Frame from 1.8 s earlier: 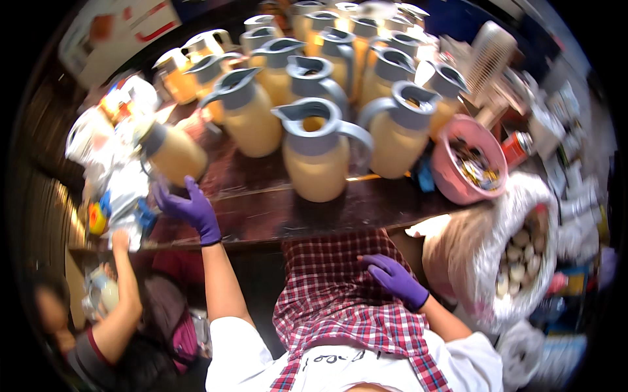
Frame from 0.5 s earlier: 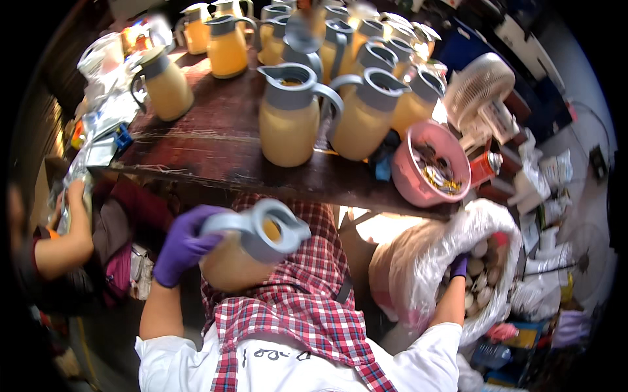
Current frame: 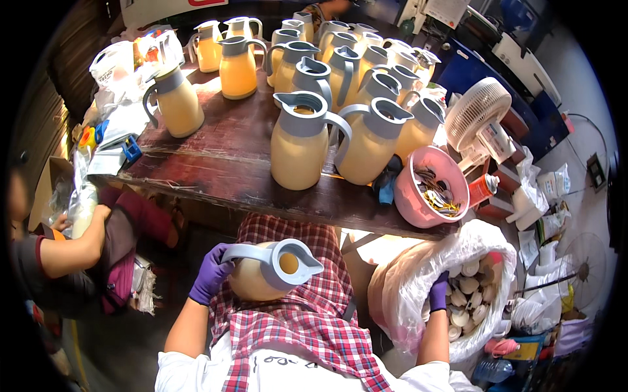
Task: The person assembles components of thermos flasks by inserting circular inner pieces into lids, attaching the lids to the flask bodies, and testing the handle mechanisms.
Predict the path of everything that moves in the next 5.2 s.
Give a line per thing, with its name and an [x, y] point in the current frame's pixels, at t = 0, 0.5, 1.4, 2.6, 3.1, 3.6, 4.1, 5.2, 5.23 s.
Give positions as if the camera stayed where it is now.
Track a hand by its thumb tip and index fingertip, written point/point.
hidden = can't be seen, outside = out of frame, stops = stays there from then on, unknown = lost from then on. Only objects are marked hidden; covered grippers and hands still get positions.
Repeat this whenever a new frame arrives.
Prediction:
cream thermos flask with grey handle: [270, 271] [305, 226] [312, 273] [274, 283] [275, 277] [283, 256] [225, 148] [233, 140] [233, 140]
cream flask lid with grey lever: hidden hidden [389, 259] hidden [312, 271] [341, 226] [212, 108] [221, 100] [221, 100]
round tag with gold string: hidden hidden hidden hidden hidden hidden [416, 172] [445, 171] [443, 164]
left hand: [235, 268]/[240, 253] [265, 205]/[270, 202] [297, 227]/[300, 236] [284, 236]/[289, 241] [266, 239]/[266, 242] [238, 266]/[236, 250] [219, 188]/[212, 180] [303, 249]/[311, 242] [307, 251]/[316, 244]
right hand: [439, 266]/[439, 259] [419, 267]/[428, 256] [359, 286]/[373, 235] [316, 311]/[295, 291] [335, 272]/[311, 260] [366, 206]/[357, 201] [409, 179]/[409, 178] [450, 167]/[450, 162] [452, 170]/[453, 164]

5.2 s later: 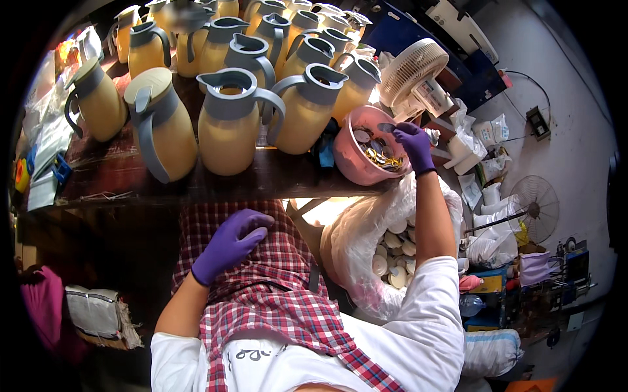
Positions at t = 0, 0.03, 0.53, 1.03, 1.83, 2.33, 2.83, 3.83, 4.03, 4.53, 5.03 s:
cream thermos flask with grey handle: [164, 129] [164, 129] [164, 129] [164, 129] [164, 129] [80, 137] [78, 140] stops
cream thermos flask with grey handle: [147, 50] [147, 50] [147, 50] [147, 50] [147, 50] [147, 50] [147, 50] [138, 71] [148, 119] [162, 136] [162, 136]
cream flask lid with grey lever: [147, 87] [147, 87] [147, 87] [147, 87] [147, 87] [60, 104] [57, 110] stops
round tag with gold string: [387, 127] [384, 120] [224, 173] [194, 134] [118, 127] hidden hidden hidden hidden hidden hidden
left hand: [259, 232]/[265, 223] [264, 233]/[271, 223] [213, 193]/[211, 183] [130, 175]/[128, 153] [62, 153]/[67, 137] [86, 167]/[67, 150] [47, 159]/[38, 137] [143, 77]/[133, 85] [133, 144]/[124, 129] [140, 195]/[130, 177] [265, 209]/[269, 177]
right hand: [392, 124]/[391, 118] [394, 125]/[394, 120] [236, 183]/[233, 173] [195, 164]/[192, 152] [149, 134]/[117, 112] [117, 169]/[114, 138] [113, 154]/[110, 126] [265, 226]/[253, 211] [311, 225]/[300, 209] [367, 142]/[371, 142] [328, 134]/[311, 133]

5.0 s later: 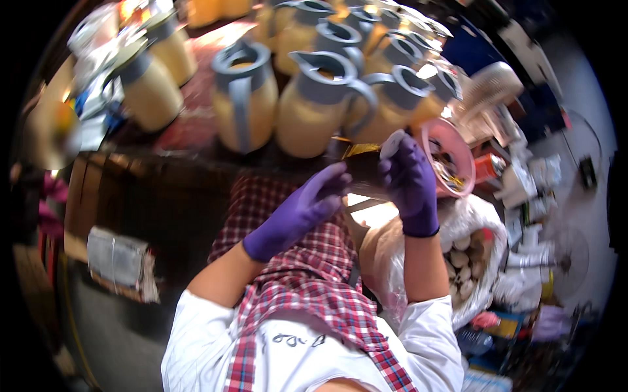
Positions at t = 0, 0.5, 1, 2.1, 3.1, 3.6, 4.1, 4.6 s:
cream thermos flask with grey handle: [243, 99] [243, 99] [243, 99] [243, 99] [206, 91] [227, 109] [279, 248] [288, 246]
round tag with gold string: [391, 145] [295, 162] [300, 149] [221, 101] hidden hidden hidden [288, 217]
left hand: [336, 197]/[343, 167] [278, 183]/[284, 170] [231, 166]/[238, 158] [198, 114]/[198, 103] [178, 69]/[188, 50] [199, 144]/[196, 126] [270, 231]/[264, 202] [262, 220]/[261, 205]
right hand: [409, 141]/[393, 135] [308, 157]/[298, 149] [311, 147]/[305, 141] [228, 89]/[227, 81] [233, 129]/[226, 125] [432, 237]/[446, 235] [454, 221]/[452, 209] [380, 254]/[382, 225]

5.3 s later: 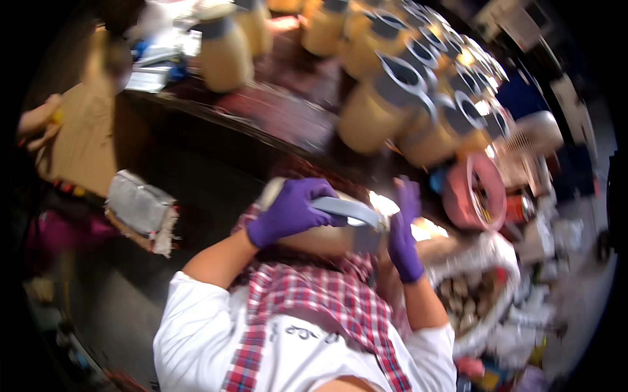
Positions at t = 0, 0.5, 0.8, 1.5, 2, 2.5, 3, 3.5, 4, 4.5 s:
cream thermos flask with grey handle: [322, 225] [309, 243] [308, 231] [313, 147] [279, 34] stops
cream thermos flask with grey handle: [326, 27] [326, 27] [326, 27] [326, 27] [326, 27] [339, 27] [341, 87] [332, 91] stops
cream flask lid with grey lever: [384, 235] [356, 268] [366, 229] [367, 113] outside stops
round tag with gold string: hidden hidden hidden [333, 154] [287, 22] [286, 24] [284, 26] stops
round tag with gold string: hidden hidden hidden hidden hidden hidden hidden [501, 174] [362, 164] [337, 78]
left hand: [337, 220]/[336, 202] [319, 212]/[321, 197] [312, 221]/[312, 209] [294, 177]/[297, 161] [281, 61]/[267, 48] [315, 22]/[313, 15] [315, 103]/[310, 88] [385, 222]/[395, 211] [295, 163]/[303, 161] [320, 95]/[323, 66]
right hand: [393, 211]/[400, 183] [368, 240]/[353, 210] [370, 197]/[366, 173] [396, 168]/[389, 151] [359, 224]/[351, 217] [362, 236]/[358, 226] [473, 188]/[472, 185] [500, 181]/[496, 172] [364, 171]/[365, 165] [334, 86]/[338, 73]

